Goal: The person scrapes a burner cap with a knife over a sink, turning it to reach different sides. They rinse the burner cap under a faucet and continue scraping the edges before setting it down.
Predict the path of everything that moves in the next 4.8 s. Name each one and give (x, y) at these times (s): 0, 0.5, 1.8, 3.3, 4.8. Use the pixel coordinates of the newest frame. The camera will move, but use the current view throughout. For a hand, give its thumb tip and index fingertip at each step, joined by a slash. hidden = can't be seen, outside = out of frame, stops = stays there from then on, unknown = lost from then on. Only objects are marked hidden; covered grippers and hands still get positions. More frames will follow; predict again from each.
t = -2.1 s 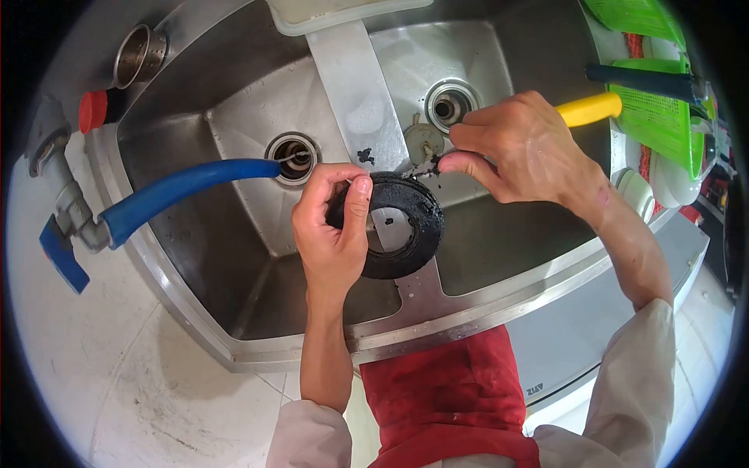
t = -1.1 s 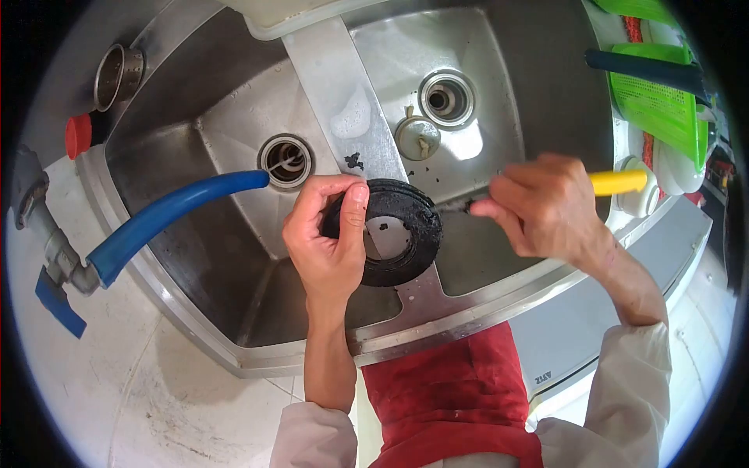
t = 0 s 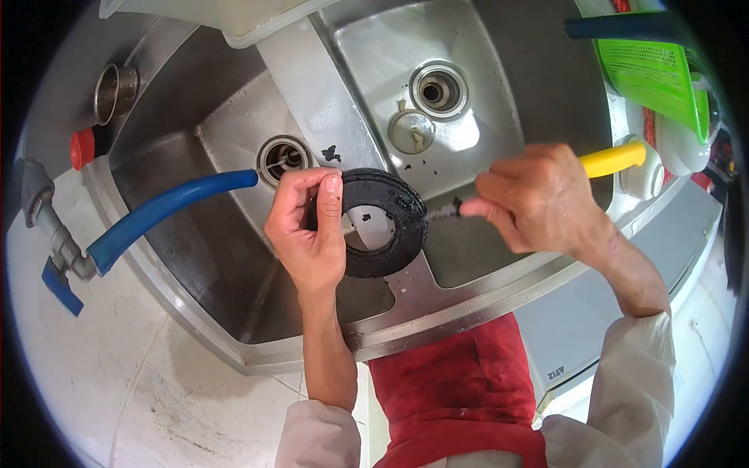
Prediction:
black ring-shaped burner cap: (370, 223) (368, 225) (369, 225) (345, 200) (353, 184)
yellow-handled knife: (524, 190) (497, 116) (524, 224) (497, 232) (501, 207)
left hand: (333, 176)/(332, 176) (335, 179)/(333, 180) (333, 176)/(335, 177) (302, 167)/(298, 165) (308, 150)/(302, 154)
right hand: (469, 207)/(501, 198) (419, 162)/(458, 137) (470, 227)/(502, 226) (437, 205)/(467, 218) (439, 172)/(468, 191)

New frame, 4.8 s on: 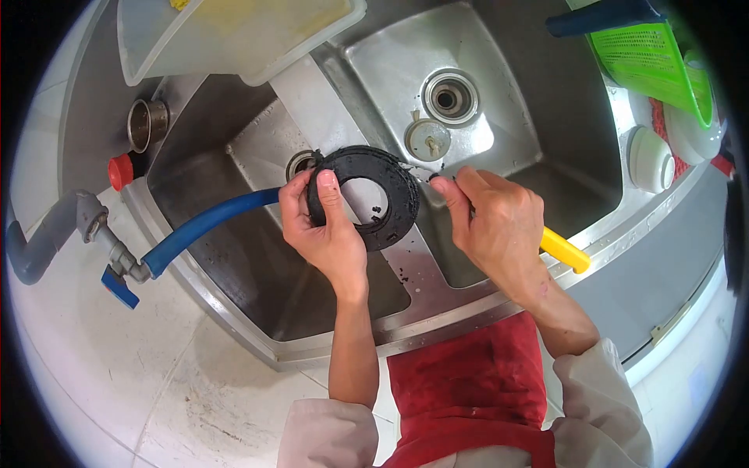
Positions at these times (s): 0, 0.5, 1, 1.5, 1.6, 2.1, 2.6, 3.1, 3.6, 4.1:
black ring-shaped burner cap: (363, 198) (361, 191) (345, 187) (338, 171) (342, 169) (342, 176) stops
yellow-handled knife: (496, 212) (491, 219) (482, 253) (489, 225) (479, 234) (487, 218) (489, 232) (491, 234) (484, 213) (491, 248)
left hand: (322, 171)/(318, 174) (316, 170)/(316, 176) (296, 186)/(302, 189) (309, 144)/(309, 155) (304, 149)/(305, 158) (314, 155)/(313, 156) (303, 157)/(294, 155) (302, 159)/(290, 149) (302, 160)/(294, 155) (298, 189)/(285, 184)
right hand: (436, 184)/(466, 198) (434, 196)/(463, 208) (428, 229)/(456, 244) (429, 195)/(460, 210) (427, 201)/(454, 219) (428, 185)/(457, 201) (428, 200)/(456, 212) (429, 200)/(459, 215) (423, 182)/(451, 194) (428, 220)/(455, 232)

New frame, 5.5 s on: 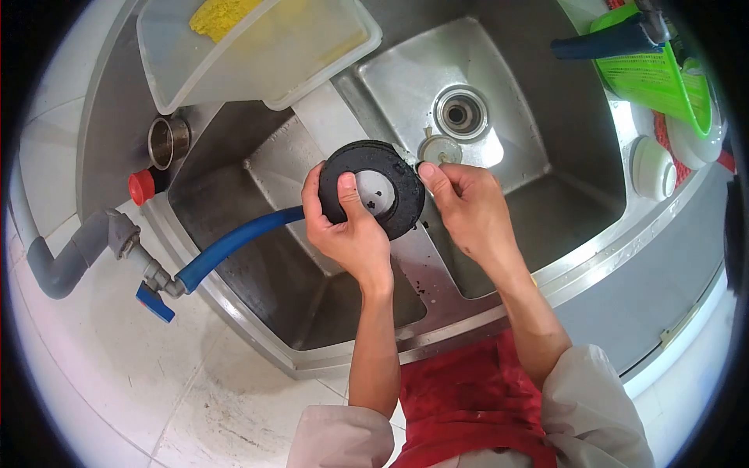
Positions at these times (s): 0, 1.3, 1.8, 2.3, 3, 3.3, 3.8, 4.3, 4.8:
black ring-shaped burner cap: (371, 191) (372, 188) (369, 187) (368, 187) (368, 190) (358, 194) (346, 203) (358, 204) (362, 203)
yellow-handled knife: (470, 216) (473, 181) (458, 166) (453, 152) (435, 131) (420, 139) (416, 149) stops
left hand: (345, 170)/(327, 165) (346, 170)/(323, 162) (345, 171)/(323, 161) (344, 171)/(322, 161) (348, 174)/(322, 163) (344, 172)/(321, 161) (319, 187)/(320, 188) (335, 194)/(332, 190) (334, 182)/(336, 183)
right hand: (424, 166)/(441, 201) (418, 147)/(449, 170) (396, 150)/(427, 161) (388, 141)/(422, 154) (370, 144)/(405, 142) (362, 146)/(395, 143) (357, 158)/(392, 154) (359, 157)/(393, 152) (366, 154)/(402, 151)

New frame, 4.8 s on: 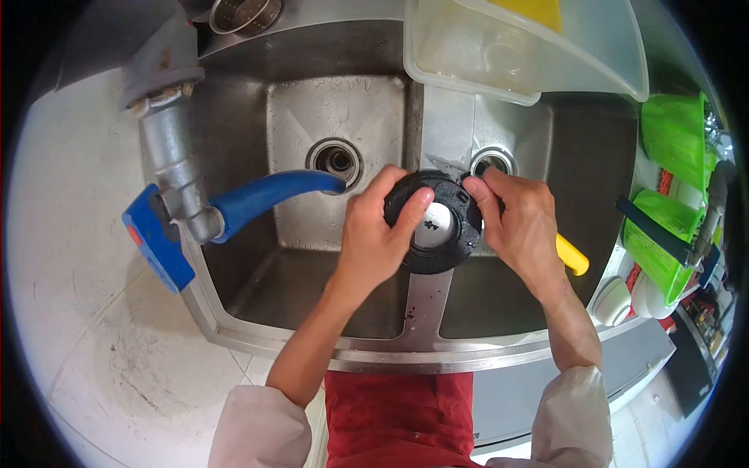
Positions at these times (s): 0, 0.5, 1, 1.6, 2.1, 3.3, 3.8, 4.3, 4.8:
yellow-handled knife: (513, 211) (515, 207) (506, 206) (508, 204) (512, 207) (508, 206) (521, 218) (509, 219) (494, 248)
left hand: (423, 188)/(411, 185) (428, 190)/(409, 198) (430, 191)/(409, 198) (414, 188)/(406, 188) (413, 180)/(400, 176) (415, 183)/(402, 182) (415, 197)/(404, 193) (425, 200)/(402, 185) (410, 205)/(389, 192)
right hand: (465, 184)/(491, 201) (462, 181)/(488, 199) (457, 174)/(472, 194) (459, 179)/(481, 198) (462, 181)/(490, 198) (459, 175)/(476, 194) (484, 177)/(499, 202) (462, 191)/(484, 208) (473, 210)/(478, 236)

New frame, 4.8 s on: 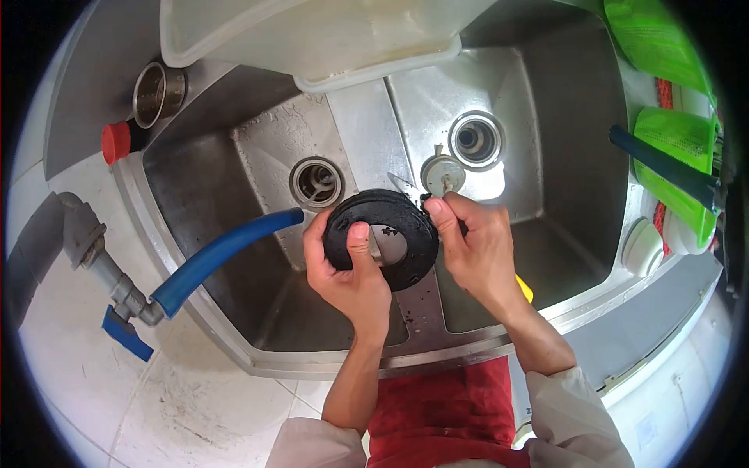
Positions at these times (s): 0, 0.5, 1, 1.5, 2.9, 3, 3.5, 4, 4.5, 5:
black ring-shaped burner cap: (382, 240) (370, 238) (374, 238) (379, 232) (388, 238) (388, 236) (387, 234) (398, 231) (417, 235) (411, 236)
yellow-handled knife: (466, 236) (508, 205) (514, 246) (520, 258) (518, 274) (509, 292) (492, 317) (504, 297) (490, 316) (483, 322)
left hand: (358, 219)/(339, 210) (348, 212)/(331, 197) (353, 211)/(335, 196) (352, 215)/(331, 198) (402, 207)/(364, 167) (399, 204)/(361, 168) (381, 201)/(347, 172) (404, 249)/(418, 191) (426, 235)/(430, 183) (424, 236)/(404, 176)
right hand: (427, 202)/(447, 227) (444, 207)/(473, 203) (456, 235)/(488, 243) (464, 241)/(493, 249) (462, 252)/(485, 259) (460, 264)/(482, 273) (450, 285)/(469, 295) (461, 271)/(476, 282) (459, 275)/(472, 293) (454, 286)/(466, 299)

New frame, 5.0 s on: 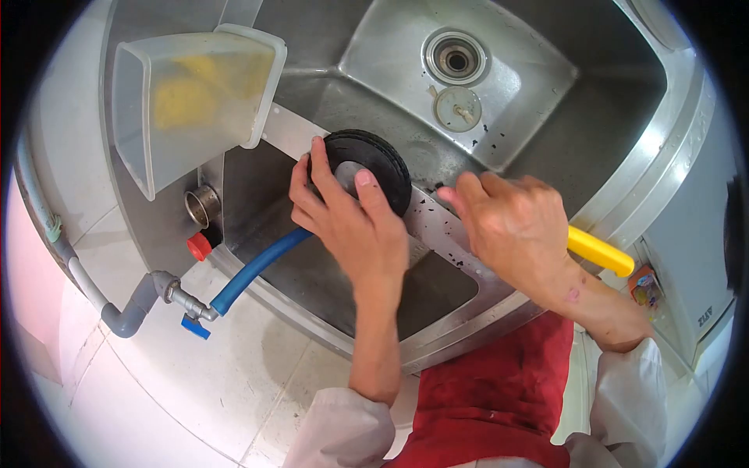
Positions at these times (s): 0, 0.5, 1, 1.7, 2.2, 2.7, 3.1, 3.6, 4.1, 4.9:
black ring-shaped burner cap: (360, 179) (362, 178) (366, 178) (349, 188) (355, 193) (361, 187) (362, 187) (362, 187) (363, 185) (329, 187)
yellow-handled knife: (522, 221) (522, 202) (505, 230) (451, 192) (461, 187) (475, 186) (496, 195) (511, 233) (466, 200) (390, 117)
left hand: (364, 172)/(317, 143) (374, 177)/(334, 133) (370, 176)/(326, 140) (351, 186)/(312, 162) (412, 213)/(321, 154) (408, 209)/(322, 146) (409, 204)/(320, 146) (392, 190)/(330, 147) (393, 186)/(325, 150) (331, 165)/(292, 165)
right hand: (448, 197)/(481, 205) (443, 177)/(475, 186) (439, 186)/(469, 202) (374, 153)/(406, 167) (391, 149)/(428, 166) (411, 162)/(428, 159) (441, 173)/(444, 167) (468, 218)/(462, 202) (408, 171)/(408, 158) (339, 136)/(352, 127)

